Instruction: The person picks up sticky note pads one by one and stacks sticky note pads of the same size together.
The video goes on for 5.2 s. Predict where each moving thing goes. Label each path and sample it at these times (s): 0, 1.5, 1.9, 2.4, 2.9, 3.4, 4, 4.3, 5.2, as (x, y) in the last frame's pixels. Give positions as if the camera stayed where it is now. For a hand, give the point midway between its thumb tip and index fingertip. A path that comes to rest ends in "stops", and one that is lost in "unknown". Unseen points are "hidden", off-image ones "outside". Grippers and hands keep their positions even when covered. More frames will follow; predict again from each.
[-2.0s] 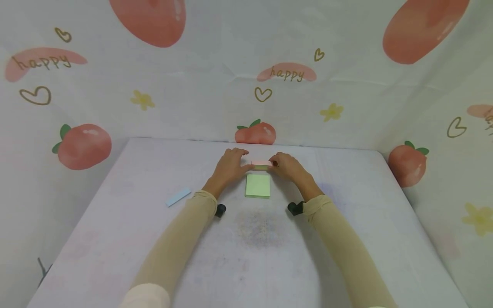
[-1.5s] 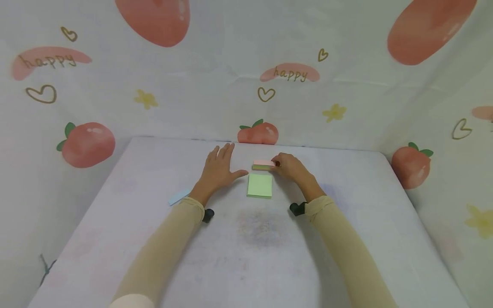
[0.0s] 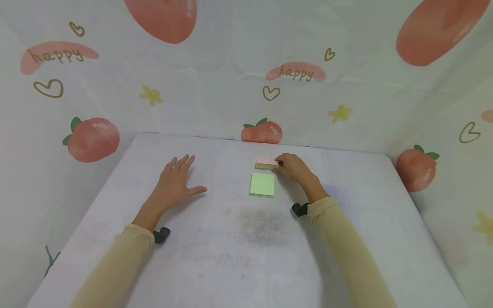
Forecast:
narrow blue sticky note pad: hidden (186, 193) (187, 192) (190, 186) (201, 174) (218, 161) (239, 153) (245, 149) (262, 152)
left hand: (195, 173) (178, 197) (178, 196) (183, 187) (196, 175) (213, 163) (234, 155) (241, 151) (257, 153)

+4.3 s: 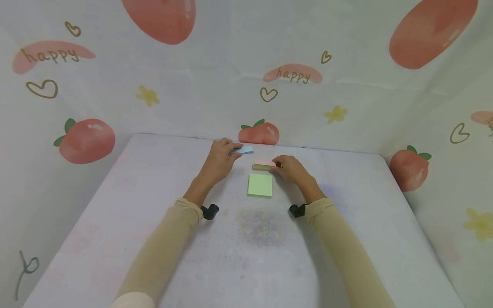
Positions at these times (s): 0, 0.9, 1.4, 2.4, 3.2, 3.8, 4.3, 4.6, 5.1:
narrow blue sticky note pad: (243, 150) (260, 153) (264, 154) (266, 156) (266, 156) (266, 157) (266, 160) stops
left hand: (239, 152) (255, 154) (260, 154) (259, 157) (258, 156) (256, 156) (258, 159) stops
right hand: (269, 167) (269, 167) (270, 167) (270, 157) (270, 158) (269, 160) (269, 162) stops

